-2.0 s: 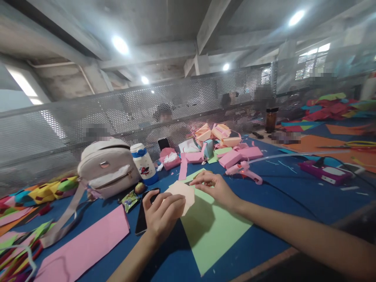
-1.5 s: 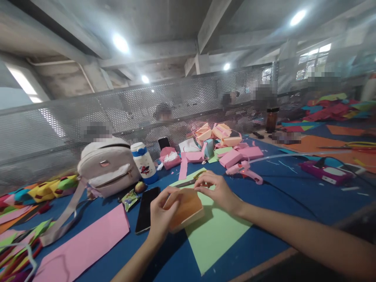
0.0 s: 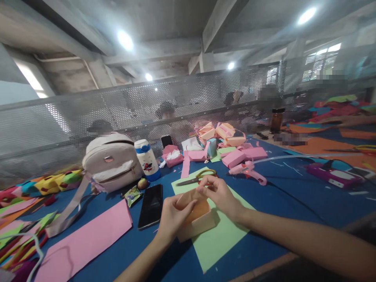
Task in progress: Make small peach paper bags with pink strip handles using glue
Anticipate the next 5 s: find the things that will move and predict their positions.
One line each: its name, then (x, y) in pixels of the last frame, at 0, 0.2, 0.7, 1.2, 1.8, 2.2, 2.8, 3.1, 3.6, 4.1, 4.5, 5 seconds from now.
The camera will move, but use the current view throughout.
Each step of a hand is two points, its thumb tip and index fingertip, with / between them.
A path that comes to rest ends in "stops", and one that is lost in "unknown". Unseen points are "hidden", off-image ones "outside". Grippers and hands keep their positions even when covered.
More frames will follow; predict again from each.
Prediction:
left hand: (199, 199)/(188, 214) (198, 199)/(187, 214) (196, 196)/(191, 204) (196, 197)/(193, 204) (196, 199)/(194, 202) (191, 194)/(186, 198) (193, 200)/(194, 204) (195, 201)/(196, 209) (196, 202)/(193, 212) (195, 199)/(194, 205) (194, 195)/(191, 198) (197, 199)/(195, 200)
right hand: (195, 186)/(202, 192) (195, 184)/(200, 190) (198, 184)/(197, 187) (199, 182)/(201, 188) (200, 182)/(201, 189) (198, 182)/(198, 186) (195, 192)/(195, 192) (196, 193)/(199, 195) (199, 188)/(200, 190) (202, 178)/(205, 181) (200, 179)/(197, 182) (194, 186)/(196, 190)

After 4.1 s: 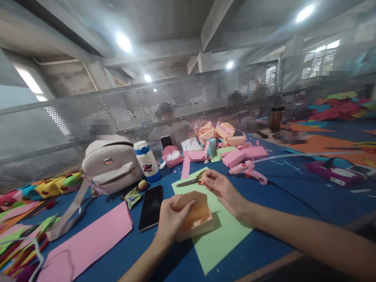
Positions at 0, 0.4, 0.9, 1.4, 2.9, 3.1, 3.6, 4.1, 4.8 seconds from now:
left hand: (195, 200)/(194, 206) (194, 196)/(191, 199) (197, 200)/(196, 200) (195, 200)/(196, 199) (194, 202)/(193, 208) (194, 201)/(192, 208) (187, 194)/(185, 199) (190, 198)/(192, 203) (185, 194)/(186, 200)
right hand: (202, 179)/(205, 182) (199, 180)/(197, 183) (194, 187)/(196, 191) (193, 191)/(197, 196) (193, 197)/(196, 201) (192, 194)/(195, 199) (193, 192)/(196, 194) (193, 196)/(196, 199) (193, 195)/(197, 200)

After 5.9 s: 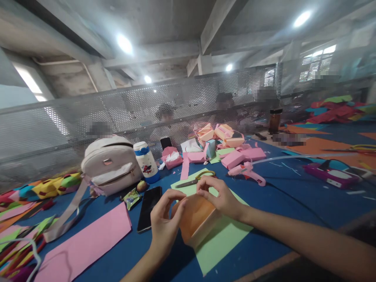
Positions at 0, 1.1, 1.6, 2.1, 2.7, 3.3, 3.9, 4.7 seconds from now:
peach paper bag: (198, 219) (216, 240) (215, 236) (215, 237) (200, 207) (199, 196) (209, 191) (210, 196)
left hand: (184, 199)/(185, 200) (212, 226)/(209, 233) (210, 225)/(206, 232) (209, 224)/(209, 229) (191, 196)/(190, 205) (177, 190)/(177, 177) (199, 202)/(203, 206) (200, 197)/(203, 200)
right hand: (197, 190)/(199, 195) (190, 186)/(193, 190) (175, 172)/(176, 169) (176, 171)/(176, 168) (199, 177)/(197, 181) (209, 192)/(207, 186) (226, 197)/(221, 184) (218, 191)/(219, 195)

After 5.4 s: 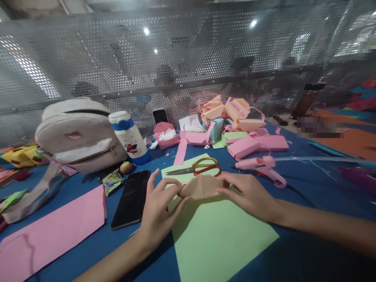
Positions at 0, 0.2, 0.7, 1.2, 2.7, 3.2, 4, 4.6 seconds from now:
left hand: (186, 193)/(186, 196) (184, 188)/(180, 169) (198, 194)/(196, 188) (196, 197)/(195, 190) (195, 196)/(198, 194) (193, 197)/(196, 201) (194, 203)/(196, 208) (193, 201)/(190, 207)
right hand: (219, 187)/(216, 186) (217, 184)/(215, 172) (213, 190)/(208, 185) (214, 192)/(208, 185) (205, 196)/(206, 195) (206, 197)/(208, 198) (210, 200)/(215, 200) (214, 200)/(213, 198)

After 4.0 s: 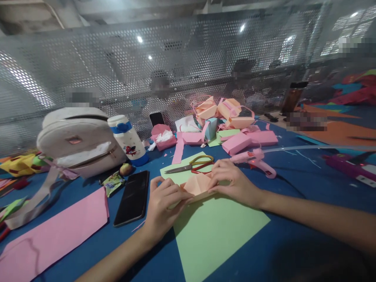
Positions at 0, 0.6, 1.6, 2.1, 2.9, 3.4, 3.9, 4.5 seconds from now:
peach paper bag: (197, 187) (196, 187) (198, 189) (198, 190) (200, 199) (193, 202) (196, 218) (205, 227)
left hand: (192, 195)/(194, 199) (190, 193)/(188, 199) (188, 194)/(190, 201) (187, 193)/(188, 187) (182, 188)/(182, 165) (207, 228)/(173, 168) (187, 224)/(188, 173) (198, 208)/(191, 217)
right hand: (206, 191)/(210, 191) (209, 190)/(209, 190) (207, 187)/(210, 192) (209, 185)/(208, 188) (209, 181)/(201, 181) (210, 192)/(197, 190) (207, 186)/(203, 188) (208, 201)/(211, 202)

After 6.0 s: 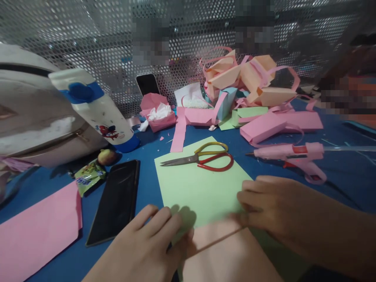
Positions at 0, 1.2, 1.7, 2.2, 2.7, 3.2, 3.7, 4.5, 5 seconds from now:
peach paper bag: (226, 255) (205, 226) (193, 221) (207, 233) (203, 236) (199, 239) (204, 247) (185, 208) (190, 230)
left hand: (187, 243)/(188, 244) (165, 210)/(181, 210) (195, 270)/(196, 229) outside/(196, 193) (221, 266)/(175, 179) (211, 268)/(178, 178) (201, 264)/(231, 240) (193, 238)/(195, 189) outside/(199, 219)
right hand: (252, 222)/(243, 227) outside (233, 202)/(220, 198) (227, 220)/(202, 194) (224, 241)/(199, 207) (230, 262)/(201, 230) (230, 253)/(206, 230) (226, 238)/(195, 218) (232, 240)/(199, 233)

